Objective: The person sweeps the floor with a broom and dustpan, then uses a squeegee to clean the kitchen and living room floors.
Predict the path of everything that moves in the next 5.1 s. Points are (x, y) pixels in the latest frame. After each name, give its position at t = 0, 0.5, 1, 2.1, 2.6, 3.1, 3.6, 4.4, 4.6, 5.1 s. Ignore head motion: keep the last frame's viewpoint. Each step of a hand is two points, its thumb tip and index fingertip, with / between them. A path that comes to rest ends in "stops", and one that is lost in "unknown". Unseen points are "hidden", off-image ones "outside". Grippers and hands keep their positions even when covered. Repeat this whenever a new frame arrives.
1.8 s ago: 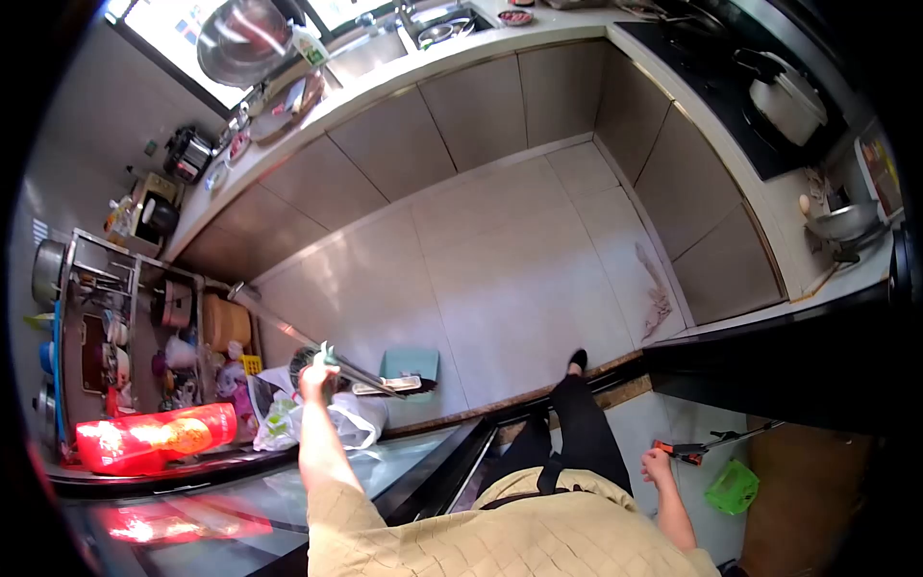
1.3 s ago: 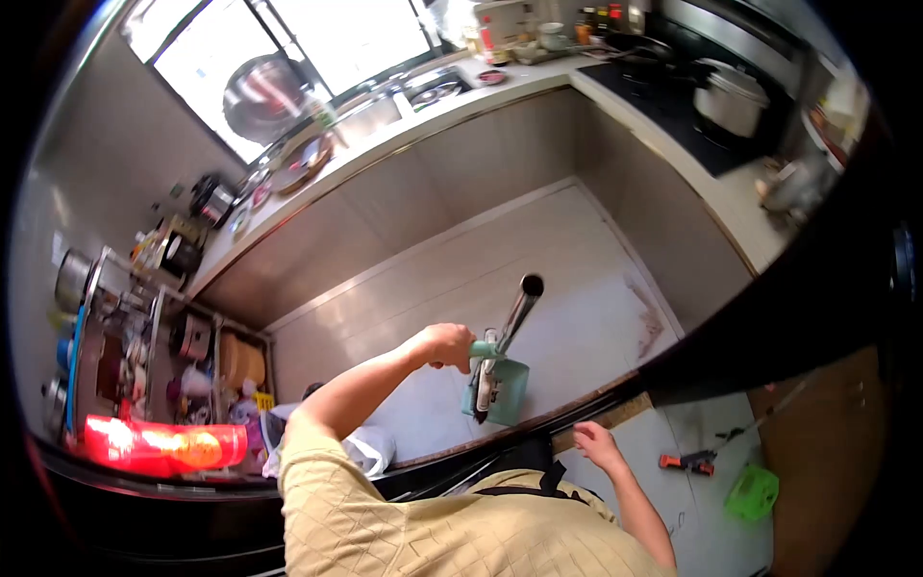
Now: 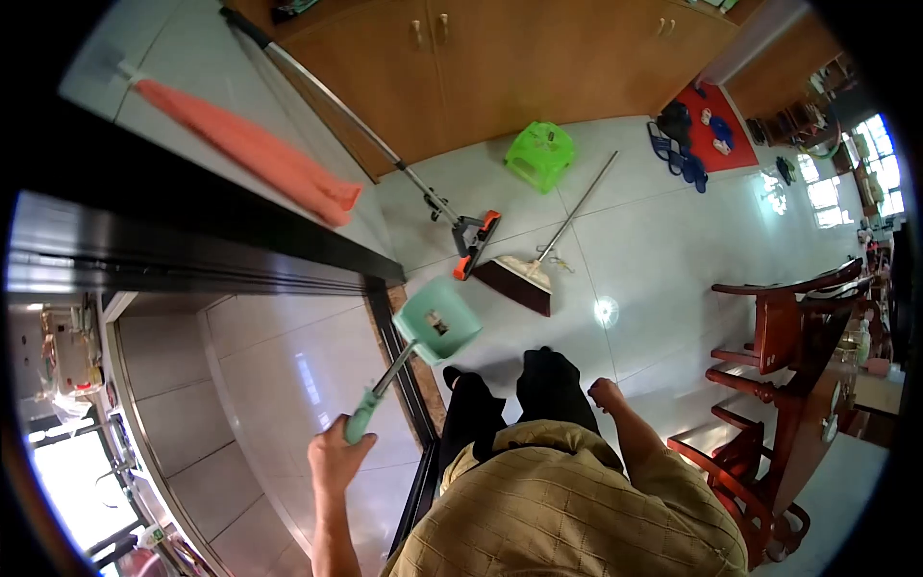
mint green long-handled dustpan: (437, 322) (500, 287) (556, 322) (512, 341) (522, 323) (569, 328) (639, 315) (655, 368) (652, 374) (649, 387)
broom with dark bristles and metal handle: (519, 278) (519, 278) (519, 278) (535, 266) (539, 265) (569, 242) (614, 241) (662, 285) (644, 300) (676, 333)
left hand: (370, 438)/(351, 428) (514, 414)/(487, 412) (559, 407)/(548, 395) (525, 457)/(507, 454) (554, 478)/(537, 479) (618, 442)/(602, 445) (663, 387)/(649, 395) (664, 439)/(652, 448) (661, 441)/(649, 451) (656, 464)/(645, 473)
right hand: (592, 389)/(593, 389) (658, 285)/(661, 286) (666, 245)/(665, 247) (581, 216)/(577, 214) (613, 237)/(612, 233) (661, 243)/(646, 229) (700, 265)/(686, 247) (718, 298)/(703, 281) (703, 321)/(689, 306) (742, 325)/(728, 308)

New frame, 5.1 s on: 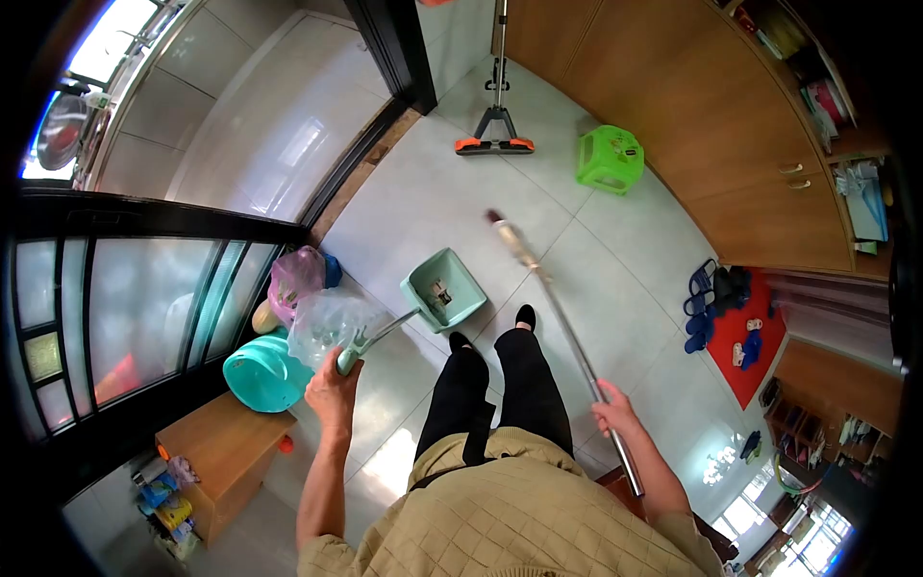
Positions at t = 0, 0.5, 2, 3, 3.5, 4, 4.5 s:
mint green long-handled dustpan: (443, 290) (431, 292) (330, 145) (172, 103) (152, 130) (156, 144) (132, 176)
broom with dark bristles and metal handle: (515, 242) (573, 282) (322, 93) (234, 65) (183, 66) (202, 49) (128, 145)
left hand: (359, 364)/(340, 351) (347, 364)/(328, 347) (259, 277)/(253, 297) (147, 160)/(146, 169) (130, 169)/(132, 174) (125, 182)/(127, 187) (119, 202)/(120, 203)
right hand: (593, 407)/(600, 382) (564, 382)/(575, 365) (494, 132)/(476, 122) (225, 101)/(237, 94) (213, 39)/(224, 41) (198, 77)/(208, 71) (143, 106)/(154, 107)

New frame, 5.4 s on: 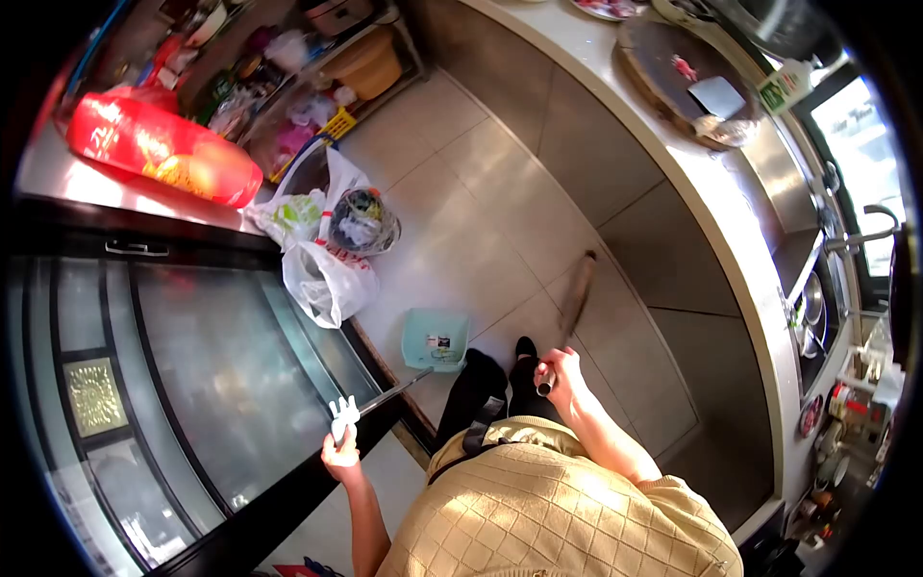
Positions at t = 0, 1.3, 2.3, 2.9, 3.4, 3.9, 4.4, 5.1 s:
mint green long-handled dustpan: (436, 339) (384, 300) (361, 431) (367, 459) (385, 469) (388, 477) (393, 479) (318, 334)
broom with dark bristles and metal handle: (578, 294) (374, 260) (331, 374) (356, 440) (357, 407) (348, 423) (388, 455) (418, 297)
left hand: (348, 425)/(346, 430) (366, 412)/(358, 419) (374, 505)/(374, 514) (375, 521)/(377, 530) (409, 533)/(410, 541) (413, 547)/(414, 552) (416, 544)/(410, 549) (375, 529)/(379, 527)
right hand: (548, 356)/(564, 344) (533, 287)/(519, 269) (448, 399)/(430, 376) (457, 412)/(444, 391) (468, 425)/(450, 405) (463, 429)/(448, 408) (491, 433)/(476, 415) (524, 323)/(521, 310)

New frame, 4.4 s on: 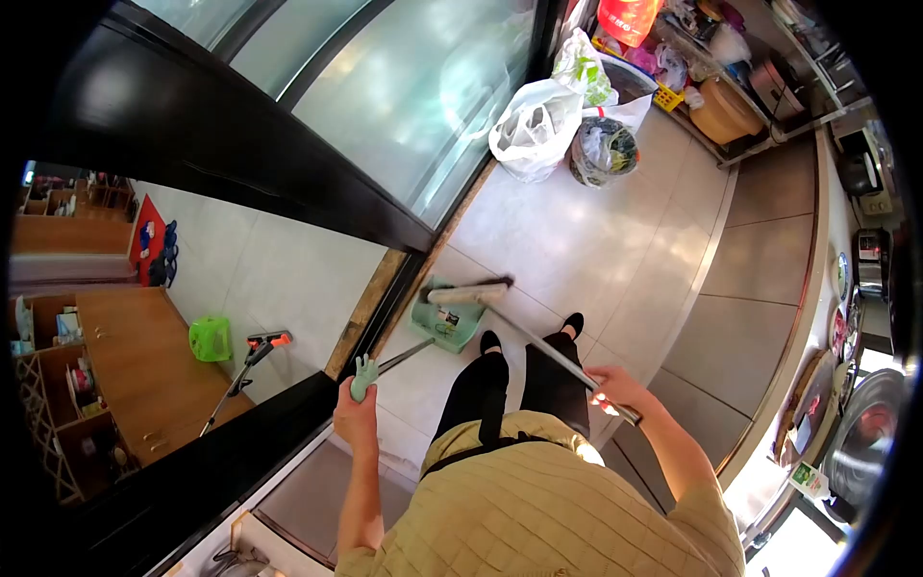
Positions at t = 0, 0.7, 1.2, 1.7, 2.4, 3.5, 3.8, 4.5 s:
mint green long-handled dustpan: (447, 314) (632, 183) (644, 135) (664, 124) (686, 122) (676, 209) (675, 184) (646, 150)
broom with dark bristles and metal handle: (469, 293) (659, 267) (650, 244) (653, 245) (664, 253) (720, 213) (683, 166) (653, 155)
left hand: (373, 387)/(354, 381) (399, 342)/(398, 342) (532, 315)/(541, 324) (565, 325)/(577, 330) (567, 321)/(573, 327) (651, 225)/(657, 203) (675, 213)/(668, 197) (683, 184)/(679, 177)
right hand: (592, 399)/(583, 371) (682, 374)/(682, 365) (694, 354)/(698, 349) (713, 341)/(709, 332) (716, 311)/(713, 314) (735, 219)/(715, 229) (707, 185)/(691, 194) (683, 181)/(662, 187)

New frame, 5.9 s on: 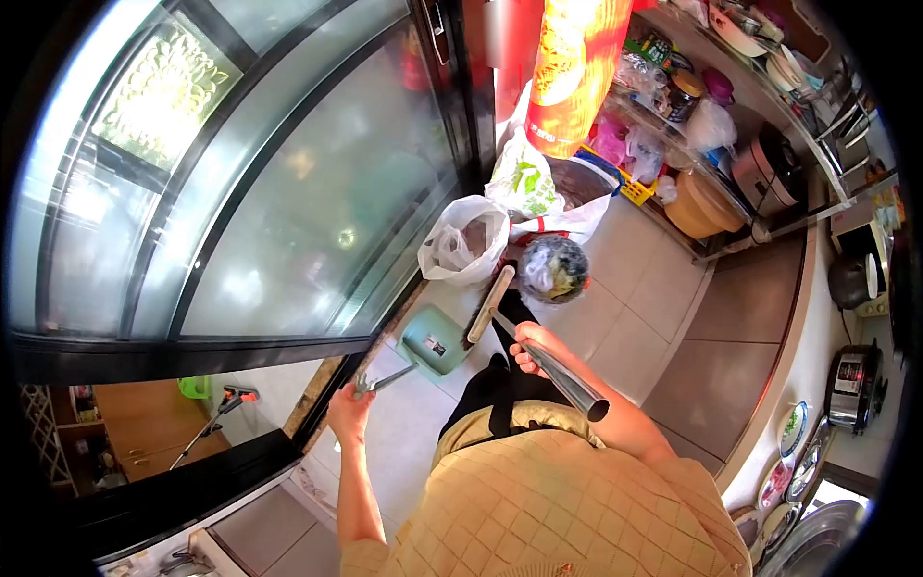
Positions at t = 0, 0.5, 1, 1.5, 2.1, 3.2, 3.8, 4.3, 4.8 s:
mint green long-handled dustpan: (436, 340) (458, 323) (479, 304) (458, 326) (397, 385) (385, 400) (487, 385) (663, 291) (623, 273)
broom with dark bristles and metal handle: (489, 304) (545, 270) (541, 261) (535, 289) (453, 328) (446, 389) (550, 382) (640, 364) (609, 334)
small round trash bin with plastic liner: (554, 268) (554, 268) (554, 268) (554, 268) (554, 268) (554, 268) (554, 268) (554, 268) (595, 286)
left hand: (372, 394)/(357, 390) (387, 388)/(375, 386) (405, 379)/(393, 378) (389, 376)/(375, 370) (327, 433)/(317, 432) (317, 450)/(306, 436) (334, 461)/(328, 446) (449, 443)/(459, 446) (496, 451)/(506, 453)
right hand: (517, 335)/(521, 335) (555, 335)/(549, 328) (573, 357)/(573, 336) (551, 385)/(557, 362) (483, 423)/(488, 405) (463, 472)/(472, 459) (560, 487)/(565, 477) (641, 425)/(645, 423) (627, 384)/(628, 382)

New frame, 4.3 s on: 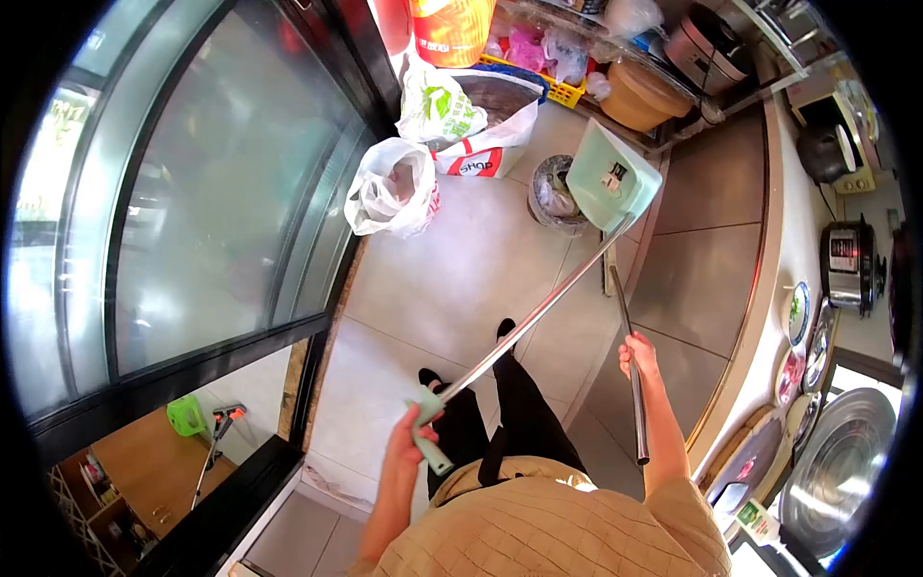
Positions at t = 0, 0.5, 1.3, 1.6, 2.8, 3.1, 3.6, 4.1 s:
mint green long-handled dustpan: (613, 177) (561, 169) (441, 227) (327, 404) (397, 262) (363, 238) (331, 304) (362, 299)
broom with dark bristles and metal handle: (609, 267) (564, 242) (533, 288) (515, 328) (353, 237) (365, 231) (340, 281) (375, 271)
small round trash bin with plastic liner: (560, 193) (527, 192) (391, 216) (484, 194) stops
left hand: (412, 405)/(427, 405) (468, 401)/(481, 400) (294, 512)/(288, 496) (297, 504)/(279, 482) (370, 279)/(356, 266) (374, 272)/(360, 246) (364, 272)/(350, 241) (372, 261)/(349, 223)
right hand: (627, 336)/(630, 332) (599, 292)/(600, 291) (580, 317)/(583, 311) (581, 368)/(583, 361) (349, 274)/(344, 272) (380, 290)/(360, 259) (395, 281)/(380, 254) (414, 266)/(408, 238)

